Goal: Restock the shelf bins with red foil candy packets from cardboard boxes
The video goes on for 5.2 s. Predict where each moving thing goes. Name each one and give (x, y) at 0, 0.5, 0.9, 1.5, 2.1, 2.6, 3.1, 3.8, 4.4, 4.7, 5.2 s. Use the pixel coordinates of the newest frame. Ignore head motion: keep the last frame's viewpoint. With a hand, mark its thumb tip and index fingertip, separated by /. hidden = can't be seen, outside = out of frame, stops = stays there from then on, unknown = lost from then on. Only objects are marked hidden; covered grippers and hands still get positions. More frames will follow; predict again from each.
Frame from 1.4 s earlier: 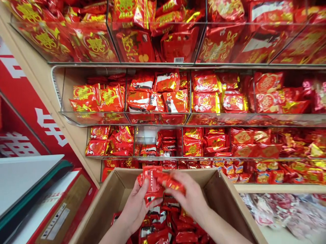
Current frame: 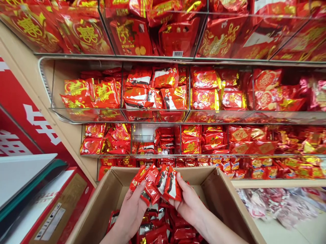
open cardboard box: (163, 213) (163, 213) (163, 213) (163, 213) (163, 213) (163, 213) (163, 213) (163, 222) (163, 226) (156, 226) (153, 208)
stack of red foil candy packets: (155, 184) (154, 190) (153, 186) (159, 200) (151, 197) (155, 202) (157, 216) (151, 214) (138, 217) (141, 224) (127, 156)
left hand: (145, 181)/(147, 173) (134, 184)/(160, 188) (147, 192)/(149, 182) (162, 203)/(150, 176) (149, 195)/(142, 172) (150, 194)/(150, 192) (159, 207)/(159, 201) (153, 205)/(149, 200) (134, 211)/(140, 206) (136, 221)/(139, 203) (131, 161)/(123, 147)
right hand: (175, 173)/(169, 175) (171, 174)/(166, 175) (174, 171)/(170, 175) (170, 178)/(159, 186) (178, 174)/(176, 172) (167, 190)/(164, 188) unknown

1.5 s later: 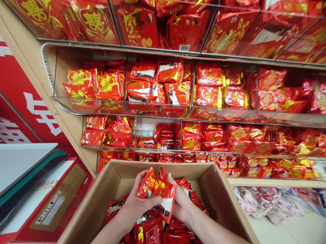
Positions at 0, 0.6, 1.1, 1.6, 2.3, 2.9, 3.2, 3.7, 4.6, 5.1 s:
open cardboard box: (160, 209) (160, 209) (160, 209) (160, 209) (160, 213) (160, 216) (154, 216) (151, 200) stops
stack of red foil candy packets: (157, 192) (150, 188) (153, 193) (154, 207) (149, 204) (136, 207) (139, 213) (128, 149) (128, 155) (132, 155)
red foil candy packet: hidden hidden hidden hidden hidden hidden (158, 133) (156, 130) (151, 129) (144, 145)
left hand: (160, 193)/(149, 169) (148, 186)/(142, 165) (148, 186)/(149, 184) (157, 198)/(157, 193) (151, 196)/(148, 191) (133, 201)/(138, 197) (134, 210)/(137, 194) (132, 153)/(124, 140) (129, 156)/(126, 145) (134, 152)/(128, 145)
right hand: (169, 172)/(157, 179) (177, 167)/(174, 166) (165, 183)/(163, 181) unknown

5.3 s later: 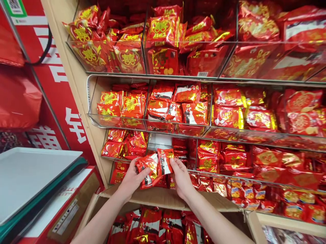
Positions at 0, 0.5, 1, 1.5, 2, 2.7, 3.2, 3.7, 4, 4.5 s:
stack of red foil candy packets: (149, 169) (148, 172) (155, 178) (151, 174) (151, 175) (151, 175) (154, 181) (165, 152) (160, 142) (162, 144)
red foil candy packet: (166, 161) (165, 162) (167, 160) (170, 157) (167, 162) (158, 173) hidden hidden hidden hidden
left hand: (150, 167)/(145, 159) (148, 167)/(143, 161) (149, 170)/(148, 164) (150, 171)/(146, 162) (151, 175)/(147, 163) (147, 174)/(145, 163) (151, 192)/(152, 162) (140, 173)/(141, 166) (139, 180)/(142, 178) (140, 180)/(141, 181)
right hand: (170, 159)/(167, 161) (170, 159)/(169, 162) (169, 158)/(167, 158) (173, 154)/(174, 160) (172, 160)/(172, 161) (161, 170)/(162, 163) (154, 192)/(165, 160) (160, 155)/(170, 139) (159, 144)/(163, 140) (158, 147)/(165, 137)

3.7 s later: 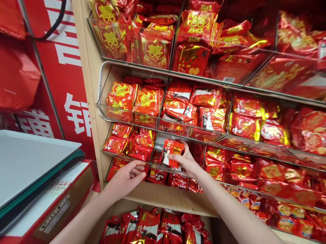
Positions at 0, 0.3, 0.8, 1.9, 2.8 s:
stack of red foil candy packets: (173, 153) (165, 142) stops
left hand: (147, 173)/(147, 165) (143, 180)/(145, 178) (144, 180)/(144, 181) (142, 182)/(142, 184) (142, 183)/(142, 186)
right hand: (169, 155)/(178, 140) (164, 144)/(167, 140) (161, 147)/(168, 137) (154, 157)/(158, 154) (156, 159)/(156, 150)

